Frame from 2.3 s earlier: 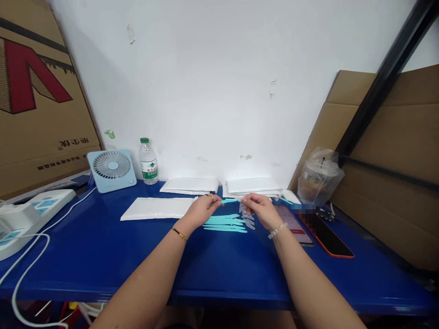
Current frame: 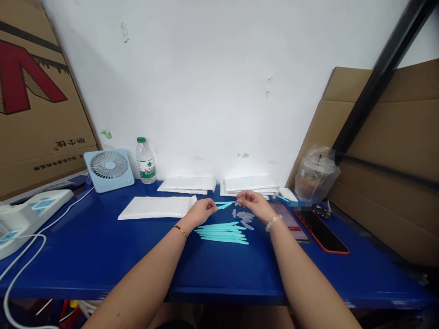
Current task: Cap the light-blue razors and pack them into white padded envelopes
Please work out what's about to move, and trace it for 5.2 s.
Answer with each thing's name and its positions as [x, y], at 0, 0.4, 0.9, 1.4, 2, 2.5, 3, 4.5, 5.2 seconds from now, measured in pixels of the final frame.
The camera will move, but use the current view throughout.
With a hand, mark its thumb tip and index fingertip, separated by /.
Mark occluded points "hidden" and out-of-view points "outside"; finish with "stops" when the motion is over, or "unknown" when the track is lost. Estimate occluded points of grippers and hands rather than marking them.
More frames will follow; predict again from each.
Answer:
light-blue razor: [220, 208] [221, 210] [220, 217] [222, 219] hidden hidden hidden hidden hidden
left hand: [218, 209]/[215, 211] [220, 209]/[218, 212] [216, 215]/[215, 218] [220, 215]/[221, 211] [221, 219]/[220, 220] [218, 211]/[216, 212] [218, 213]/[217, 214] [217, 210]/[214, 213] [222, 221]/[220, 223]
right hand: [239, 201]/[237, 198] [231, 205]/[229, 203] [238, 207]/[234, 204] [247, 207]/[238, 205] [243, 209]/[243, 209] [240, 207]/[238, 204] [239, 209]/[238, 207] [237, 203]/[240, 207] [242, 207]/[243, 208]

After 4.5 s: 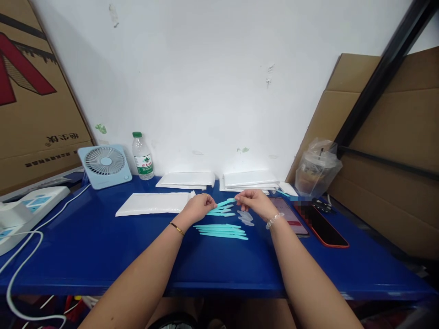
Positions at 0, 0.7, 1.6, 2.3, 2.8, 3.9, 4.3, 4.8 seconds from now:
light-blue razor: hidden [223, 216] [221, 208] hidden hidden hidden hidden hidden
light-blue razor: hidden hidden hidden [228, 216] [223, 202] hidden hidden hidden
light-blue razor: hidden hidden hidden hidden hidden [220, 224] [226, 226] [226, 201]
clear plastic razor cap: hidden hidden hidden hidden [252, 211] [252, 211] [248, 209] [239, 191]
left hand: [216, 206]/[213, 208] [221, 216]/[219, 219] [219, 208]/[216, 210] [221, 216]/[220, 219] [218, 204]/[216, 207] [217, 209]/[215, 208] [223, 226]/[220, 224] [223, 205]/[219, 207]
right hand: [237, 198]/[239, 202] [241, 203]/[243, 203] [236, 205]/[237, 205] [240, 194]/[239, 193] [240, 190]/[236, 191] [249, 201]/[244, 199] [252, 212]/[250, 209] [243, 188]/[243, 190]

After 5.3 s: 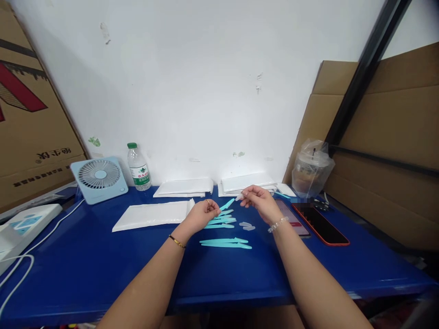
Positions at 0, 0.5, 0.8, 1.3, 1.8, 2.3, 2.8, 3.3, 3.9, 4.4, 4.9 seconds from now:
light-blue razor: [225, 240] [225, 240] [229, 240] [226, 213] [226, 208] [223, 214] hidden hidden hidden hidden hidden
light-blue razor: [227, 245] [227, 245] [227, 245] [227, 245] [227, 245] [227, 245] [232, 244] [227, 216] hidden hidden hidden
clear plastic razor cap: hidden hidden hidden [249, 228] [249, 228] [249, 228] [244, 217] [239, 215] hidden hidden hidden
left hand: [222, 211]/[219, 213] [218, 217]/[215, 219] [227, 237]/[225, 230] [223, 215]/[220, 218] [221, 212]/[218, 214] [220, 216]/[217, 218] [229, 241]/[226, 241] [220, 219]/[217, 219] [221, 229]/[218, 219] [217, 231]/[217, 224] [216, 220]/[220, 209]
right hand: [244, 193]/[244, 196] [238, 211]/[240, 212] [244, 225]/[246, 225] [245, 196]/[244, 196] [242, 199]/[243, 204] [234, 211]/[235, 213] [245, 222]/[245, 221] [243, 215]/[241, 215] [233, 225]/[232, 225] [229, 232]/[224, 224] [226, 222]/[224, 217]

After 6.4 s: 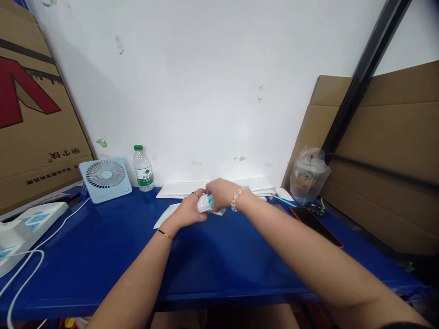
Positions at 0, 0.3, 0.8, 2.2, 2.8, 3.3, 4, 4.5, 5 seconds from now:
white padded envelope: [185, 210] [182, 201] [201, 204] [245, 182] stops
white padded envelope: [182, 188] [182, 188] [182, 188] [182, 190] [175, 203] [202, 189] [179, 187] [172, 222] [167, 223]
bunch of light-blue razors: hidden hidden hidden hidden hidden hidden [227, 217] [226, 222] [235, 233]
left hand: [207, 215]/[210, 196] [197, 199]/[196, 179] [197, 199]/[200, 190] [183, 196]/[184, 197] [168, 190]/[174, 190] [207, 178]/[199, 173] [186, 177]/[178, 173] [186, 221]/[188, 205] [225, 222]/[224, 219]
right hand: [217, 210]/[210, 198] [192, 189]/[192, 179] [191, 166]/[191, 167] [206, 189]/[210, 181] [202, 216]/[195, 219] [222, 199]/[214, 203] [235, 204]/[238, 212] [231, 211]/[232, 216] [239, 215]/[238, 220]

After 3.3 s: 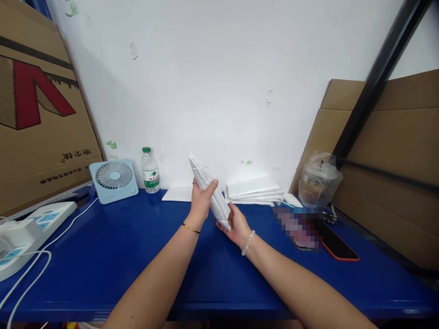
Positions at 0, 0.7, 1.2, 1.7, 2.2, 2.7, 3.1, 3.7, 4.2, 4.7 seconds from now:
white padded envelope: [210, 192] [190, 189] [182, 224] stops
bunch of light-blue razors: hidden [238, 221] [238, 227] [250, 236] stops
left hand: [216, 181]/[207, 176] [194, 180]/[187, 175] [193, 225]/[195, 208] [233, 227]/[232, 224] [235, 222]/[231, 224] [234, 220]/[230, 222] [235, 220]/[230, 222] [238, 226]/[235, 222] [234, 225]/[232, 222] [237, 229]/[235, 232]
right hand: [230, 203]/[221, 207] [243, 208]/[245, 217] [238, 215]/[239, 221] [247, 221]/[246, 225] [253, 214]/[252, 215] [257, 213]/[257, 215] [255, 217]/[255, 218] [254, 229]/[256, 227] [260, 224]/[261, 223] [260, 228]/[261, 231]

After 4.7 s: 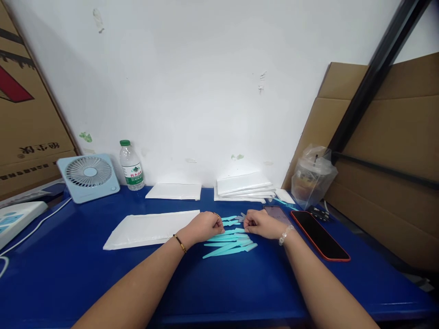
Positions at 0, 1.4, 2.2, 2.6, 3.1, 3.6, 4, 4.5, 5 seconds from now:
light-blue razor: hidden hidden [229, 244] [230, 243] [222, 223] hidden hidden hidden hidden
light-blue razor: hidden hidden [224, 252] [224, 252] [224, 252] [226, 241] [224, 222] hidden hidden
light-blue razor: hidden hidden [235, 262] [235, 262] [235, 262] [235, 262] [235, 262] [234, 236] [227, 220]
clear plastic razor cap: hidden hidden [254, 262] [254, 262] [254, 262] [254, 262] [254, 262] [249, 236] [239, 217]
left hand: [222, 230]/[220, 233] [222, 227]/[220, 229] [219, 231]/[216, 231] [225, 247]/[221, 240] [219, 232]/[215, 226] [226, 245]/[221, 241] [218, 232]/[216, 230] [227, 239]/[223, 240] [222, 221]/[218, 225]
right hand: [247, 228]/[248, 231] [242, 227]/[245, 227] [245, 230]/[249, 228] [249, 250]/[249, 242] [248, 225]/[250, 224] [242, 243]/[243, 236] [245, 228]/[247, 227] [246, 215]/[244, 218] [247, 217]/[243, 214]

